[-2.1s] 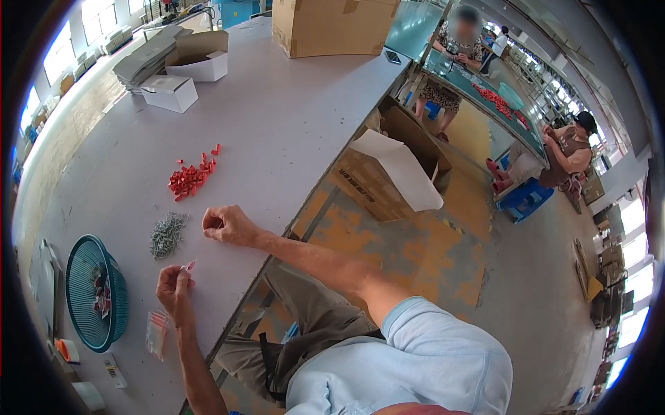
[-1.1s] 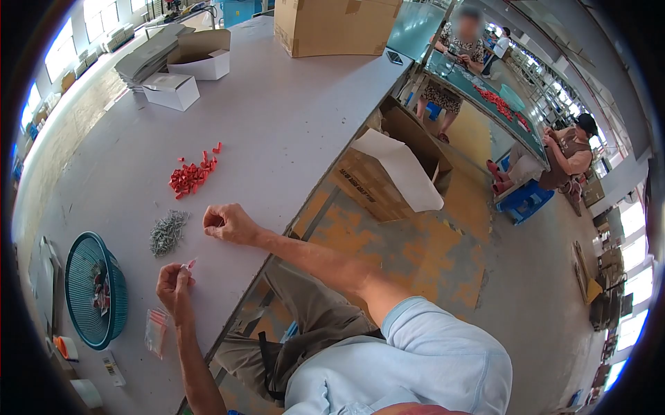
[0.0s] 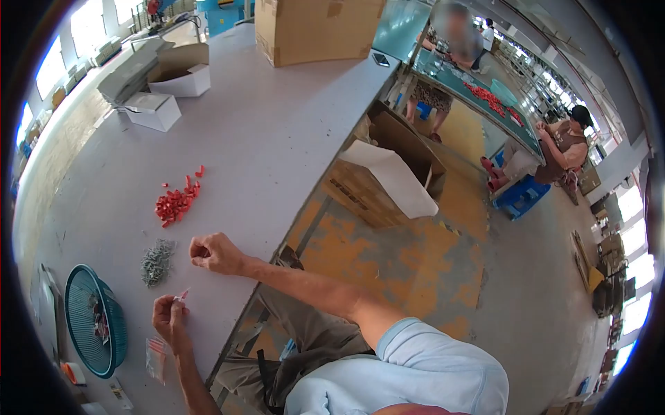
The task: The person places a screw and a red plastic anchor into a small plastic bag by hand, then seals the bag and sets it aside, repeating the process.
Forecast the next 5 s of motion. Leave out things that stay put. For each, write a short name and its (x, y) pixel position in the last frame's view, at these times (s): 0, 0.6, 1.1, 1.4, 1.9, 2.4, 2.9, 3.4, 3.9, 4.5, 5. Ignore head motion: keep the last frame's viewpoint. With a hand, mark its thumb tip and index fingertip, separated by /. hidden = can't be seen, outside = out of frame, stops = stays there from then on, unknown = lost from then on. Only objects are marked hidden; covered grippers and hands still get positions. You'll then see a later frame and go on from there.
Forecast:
small clear zip bag with red anchors and screws: (182, 298) (177, 303) (170, 301) (179, 305) (184, 305) (181, 305) (186, 307) (181, 303) (185, 304) (200, 310) (202, 311)
left hand: (176, 300)/(174, 299) (174, 299)/(175, 300) (169, 299)/(171, 300) (176, 300)/(176, 299) (179, 301)/(179, 301) (179, 301)/(176, 301) (184, 300)/(182, 304) (178, 305)/(182, 306) (182, 305)/(183, 301) (191, 306)/(191, 304) (194, 306)/(193, 305)
right hand: (195, 261)/(196, 256) (190, 273)/(191, 270) (176, 303)/(168, 301) (181, 303)/(179, 303) (186, 301)/(185, 295) (186, 304)/(183, 300) (197, 301)/(189, 298) (189, 304)/(186, 303) (189, 301)/(191, 302) (195, 300)/(197, 300) (200, 303)/(199, 300)

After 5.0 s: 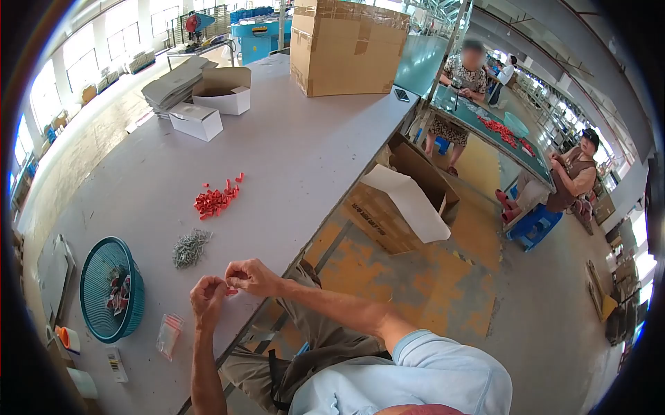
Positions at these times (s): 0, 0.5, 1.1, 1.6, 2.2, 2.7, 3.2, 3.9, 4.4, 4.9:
small clear zip bag with red anchors and screws: (230, 289) (229, 286) (226, 286) (230, 262) (167, 295) hidden hidden hidden hidden hidden
small clear zip bag: hidden hidden hidden hidden hidden hidden hidden (181, 318) (186, 290) (211, 262)
left hand: (223, 284)/(222, 284) (221, 285)/(221, 283) (222, 285)/(222, 284) (224, 289)/(221, 292) (211, 333)/(208, 332) (180, 335)/(174, 320) (177, 332)/(175, 323) (177, 333)/(175, 329) (181, 317)/(166, 302) (202, 268)/(206, 271)
right hand: (230, 281)/(229, 279) (230, 281)/(230, 279) (232, 283)/(230, 282) (226, 254)/(223, 253) (173, 297)/(164, 298) (182, 324)/(178, 317) (179, 322)/(177, 315) (189, 311)/(190, 309) (193, 290)/(198, 292) (217, 254)/(219, 259)

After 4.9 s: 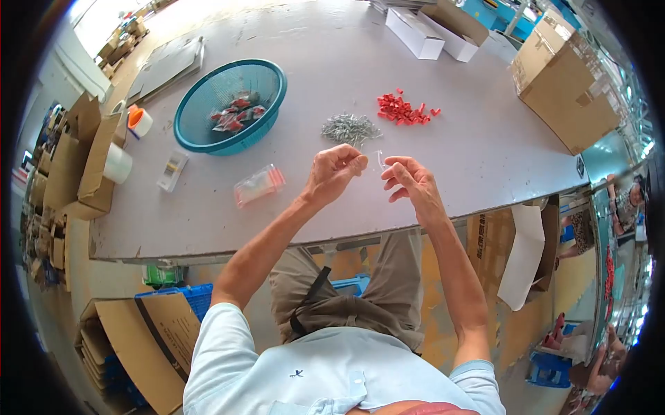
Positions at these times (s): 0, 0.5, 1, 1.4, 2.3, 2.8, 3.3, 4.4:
small clear zip bag: (379, 162) (396, 157) hidden hidden (383, 182) (381, 175) (380, 171) (378, 168)
left hand: (363, 159)/(363, 164) (369, 154)/(367, 149) (368, 159)/(372, 154) (373, 170)/(377, 167) (380, 176)/(380, 177) (377, 175)/(374, 174) (376, 172)/(377, 169) (375, 177)/(372, 173)
right hand: (395, 161)/(385, 165) (400, 159)/(399, 163) (379, 172)/(381, 167) (394, 182)/(402, 171) (398, 179)/(396, 180) (385, 171)/(384, 172) stops

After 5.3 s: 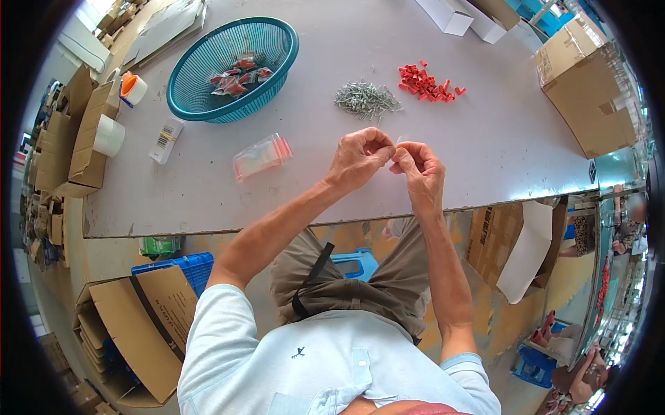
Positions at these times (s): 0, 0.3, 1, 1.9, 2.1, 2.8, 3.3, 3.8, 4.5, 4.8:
small clear zip bag: (398, 147) (396, 145) (396, 157) (394, 154) (394, 154) (385, 137) (382, 135) (376, 130) (367, 130) (369, 131)
small silver screw: hidden hidden hidden hidden hidden hidden (378, 99) (396, 98) (368, 124) (368, 125)
left hand: (391, 150)/(391, 148) (394, 154)/(391, 152) (395, 157)/(391, 153) (388, 149)/(386, 147) (390, 151)/(386, 148) (376, 140)/(373, 136) (374, 135)/(370, 132) (370, 129)/(368, 128) stops
right hand: (400, 149)/(397, 149) (402, 150)/(397, 150) (402, 152)/(397, 152) (399, 159)/(400, 157) (396, 160)/(398, 159) (400, 114)/(403, 98) (382, 103)/(382, 99) (401, 94)/(396, 98) (372, 129)/(369, 122) (374, 133)/(369, 121)

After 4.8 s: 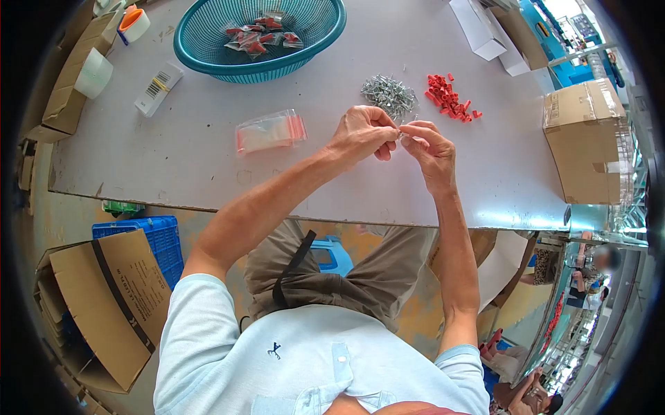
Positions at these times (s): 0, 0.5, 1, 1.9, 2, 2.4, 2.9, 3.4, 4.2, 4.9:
small clear zip bag: (399, 136) (401, 137) (398, 136) (401, 133) (400, 134) (404, 131) (401, 140) (408, 151) (404, 141) (410, 149)
small silver screw: hidden hidden (412, 116) (402, 128) (402, 129) (406, 128) hidden hidden hidden hidden
red plastic anchors: hidden hidden hidden hidden hidden hidden (482, 116) (482, 116) (452, 140) (413, 149)
left hand: (397, 132)/(395, 132) (394, 134)/(394, 130) (392, 130)/(392, 128) (394, 129)/(393, 128) (394, 130)/(393, 128) (395, 131)/(396, 131) (397, 137)/(397, 136) (403, 144)/(403, 143) (395, 134)/(396, 133) (405, 147)/(405, 144)
right hand: (403, 140)/(402, 126) (428, 126)/(427, 121) (419, 119)/(416, 110) (404, 133)/(407, 129) (403, 133)/(407, 127) (412, 128)/(410, 127) (411, 143)/(412, 148) (485, 121)/(490, 114) (453, 142)/(450, 146) (420, 145)/(412, 144)

